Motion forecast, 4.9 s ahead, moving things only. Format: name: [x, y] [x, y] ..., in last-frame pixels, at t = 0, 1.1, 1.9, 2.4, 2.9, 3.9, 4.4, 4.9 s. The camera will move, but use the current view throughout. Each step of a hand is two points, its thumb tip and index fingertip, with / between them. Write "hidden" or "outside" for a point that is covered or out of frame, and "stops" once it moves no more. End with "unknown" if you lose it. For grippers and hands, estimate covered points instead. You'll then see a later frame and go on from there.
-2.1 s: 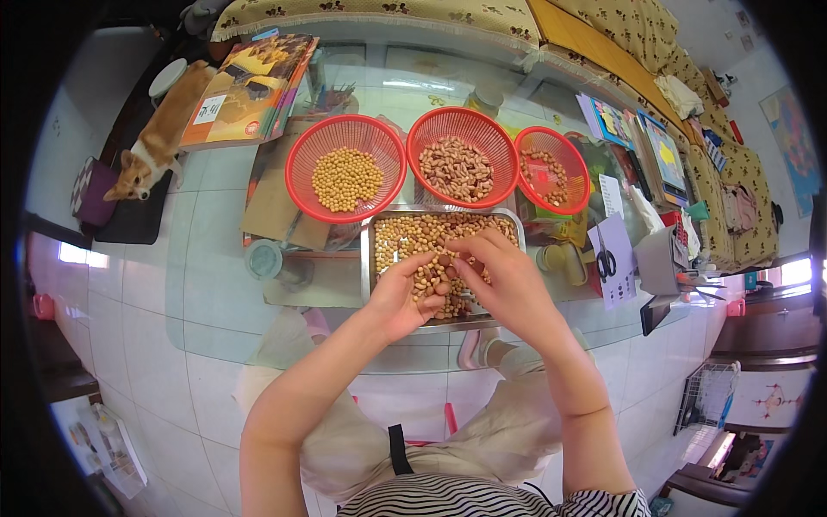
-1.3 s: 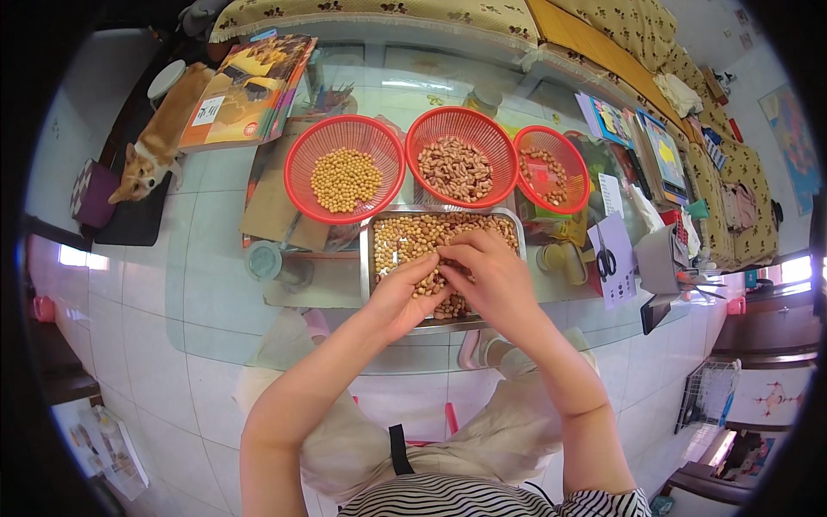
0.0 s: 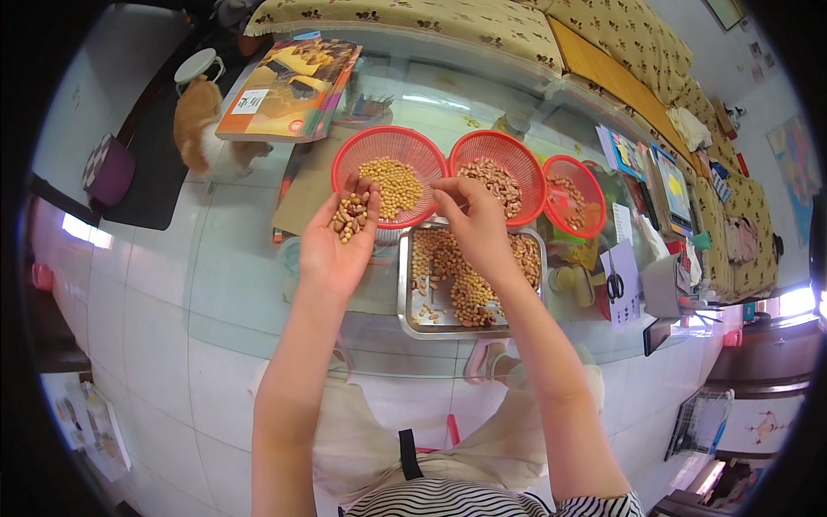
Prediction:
handful of mixed beans and peanuts: [350, 215] [372, 221] [397, 234] [401, 235] [400, 236] [407, 236] [398, 233] [399, 231]
left hand: [334, 196]/[355, 178] [354, 200]/[380, 180] [384, 210]/[414, 194] [385, 212]/[415, 194] [388, 212]/[419, 196] [394, 213]/[424, 196] [383, 208]/[415, 188] [383, 207]/[414, 188]
right hand: [440, 194]/[438, 185] [402, 208]/[396, 188] [583, 198]/[585, 196] [440, 256]/[438, 231] [413, 258]/[415, 237] [552, 201]/[563, 179] [421, 239]/[426, 222] [502, 188]/[506, 184]

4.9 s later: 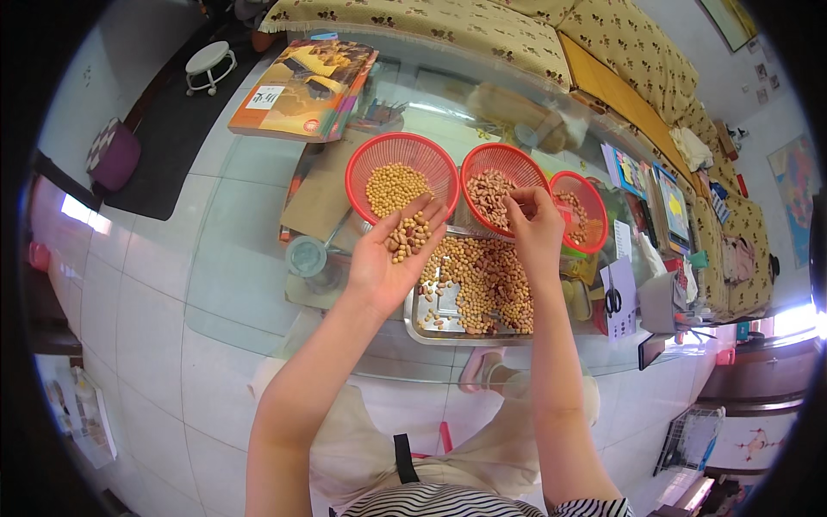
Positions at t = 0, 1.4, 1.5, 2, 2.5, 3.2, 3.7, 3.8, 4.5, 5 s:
handful of mixed beans and peanuts: [408, 237] [411, 240] [410, 241] [410, 243] [412, 242] [395, 236] [388, 231] stops
left hand: [395, 212]/[425, 196] [399, 214]/[430, 198] [399, 215]/[429, 199] [400, 217]/[431, 200] [402, 217]/[433, 203] [384, 210]/[414, 192] [372, 206]/[401, 190] [371, 207]/[400, 190] stops
right hand: [509, 200]/[514, 197] [509, 202]/[510, 186] [513, 197]/[515, 182] [438, 245]/[442, 229] [579, 210]/[582, 204] [417, 229]/[416, 214] [410, 211]/[411, 201] [409, 209]/[409, 200] [404, 210]/[412, 202] [412, 201]/[420, 197]

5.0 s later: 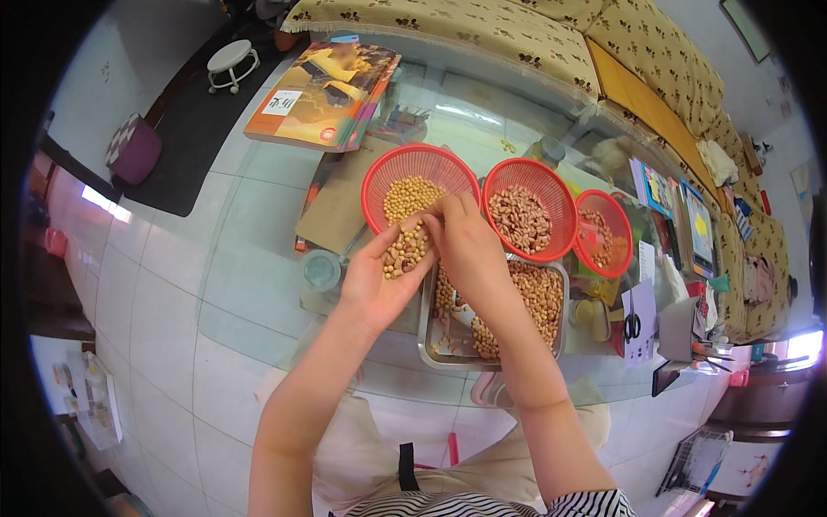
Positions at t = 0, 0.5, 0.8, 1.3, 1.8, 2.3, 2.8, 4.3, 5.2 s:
right hand: [431, 220]/[439, 215] [439, 221]/[435, 208] [425, 232]/[424, 218] [439, 219]/[440, 205] [424, 243]/[426, 231] [435, 230]/[426, 206] [433, 228]/[432, 213] [467, 243]/[466, 219] [422, 264]/[425, 250]

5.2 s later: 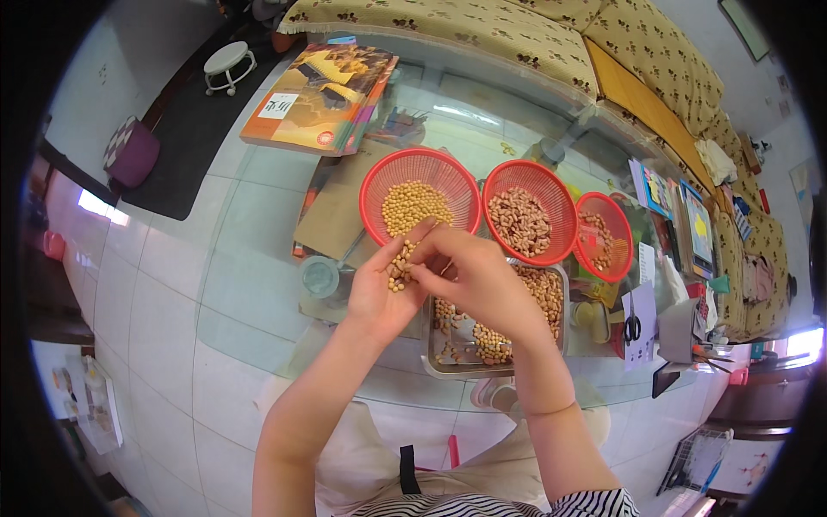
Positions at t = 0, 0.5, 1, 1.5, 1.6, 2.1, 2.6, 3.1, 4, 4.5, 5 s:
right hand: [423, 270]/[427, 257] [561, 196]/[558, 194] [573, 197]/[569, 188] [570, 195]/[563, 185] [568, 196]/[562, 185] [563, 199]/[560, 182] [458, 250]/[453, 221] [420, 259]/[420, 239] [426, 248]/[433, 235] [431, 238]/[436, 230] [463, 219]/[460, 202]

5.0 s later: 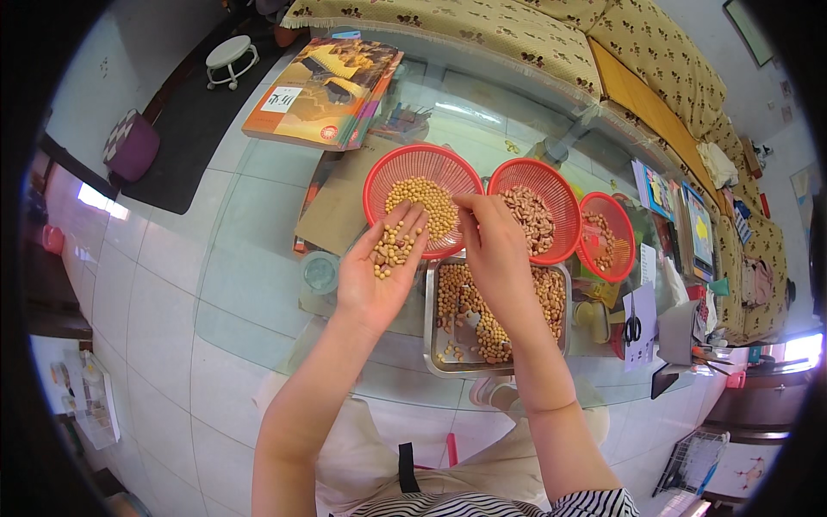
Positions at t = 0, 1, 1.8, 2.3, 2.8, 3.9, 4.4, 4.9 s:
right hand: [467, 216]/[464, 199] [428, 242]/[421, 216] [427, 245]/[427, 232] [432, 240]/[434, 228] [437, 234]/[435, 222] [458, 215]/[461, 197] [432, 235]/[436, 222] [420, 263]/[420, 242]

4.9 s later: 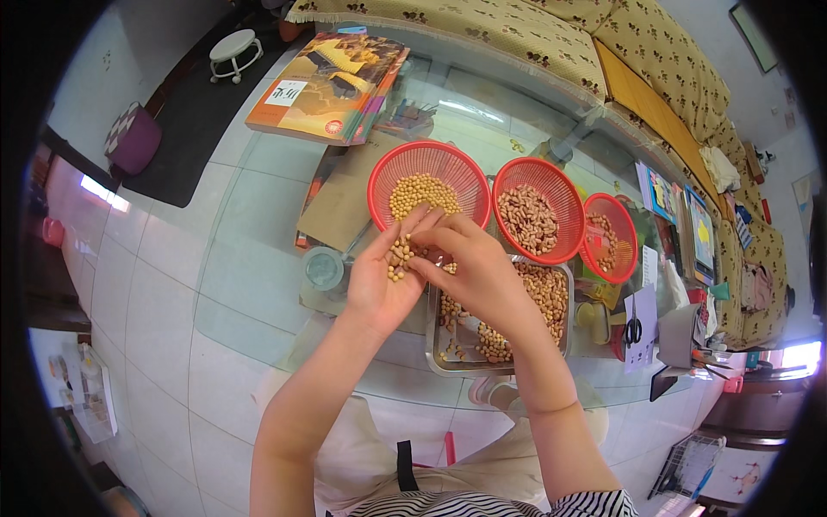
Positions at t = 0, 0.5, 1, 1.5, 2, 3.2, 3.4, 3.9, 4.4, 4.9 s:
handful of mixed beans and peanuts: [399, 258] [404, 258] [409, 259] [413, 260] [404, 269] [416, 263] [416, 263] [406, 268] [414, 262] [412, 260]
right hand: [423, 261]/[424, 240] [433, 250]/[434, 237] [552, 203]/[554, 197] [504, 216]/[509, 193] [413, 272]/[415, 248] [558, 200]/[560, 192] [539, 203]/[542, 191] [430, 266]/[423, 245] [491, 224]/[494, 214] [449, 254]/[438, 230]

